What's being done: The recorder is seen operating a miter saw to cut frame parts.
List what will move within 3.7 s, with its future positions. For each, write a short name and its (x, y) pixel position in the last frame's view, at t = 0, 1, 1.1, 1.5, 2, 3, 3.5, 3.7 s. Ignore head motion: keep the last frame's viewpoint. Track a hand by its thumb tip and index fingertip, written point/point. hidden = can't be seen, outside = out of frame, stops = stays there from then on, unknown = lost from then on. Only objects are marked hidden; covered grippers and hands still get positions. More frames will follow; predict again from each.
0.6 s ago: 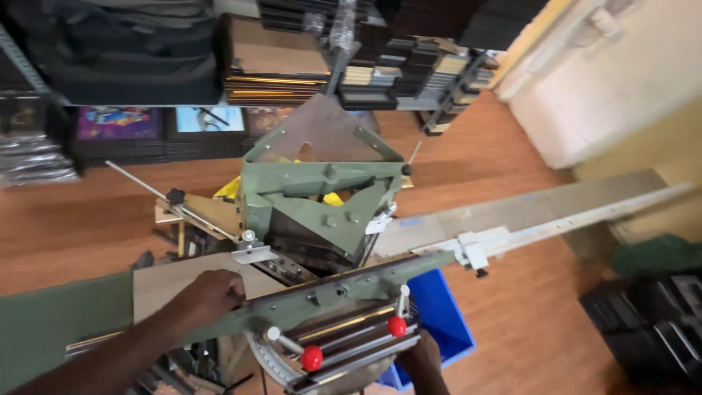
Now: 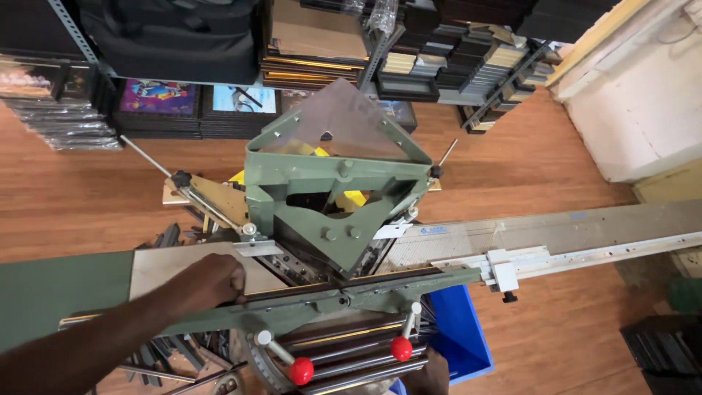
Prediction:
long dark frame moulding strip: (254, 296) (246, 291) (246, 298) (250, 298) (243, 300) (200, 304) (173, 323) (170, 325)
green miter cutter head: (340, 211) (339, 198) (339, 205) (337, 210) (343, 209) (335, 191) (317, 198) (317, 198)
left hand: (236, 268)/(235, 284) (231, 291)/(227, 288) (230, 293)/(226, 289) (235, 286)/(231, 289) (233, 292)/(229, 291) (228, 299)/(225, 293) (219, 297)/(208, 299) (220, 297)/(212, 297)
right hand: (394, 359)/(399, 346) (398, 349)/(409, 344) (398, 351)/(408, 346) (397, 353)/(404, 342) (405, 348)/(406, 340) outside (432, 291)/(425, 263) (426, 283)/(414, 259)

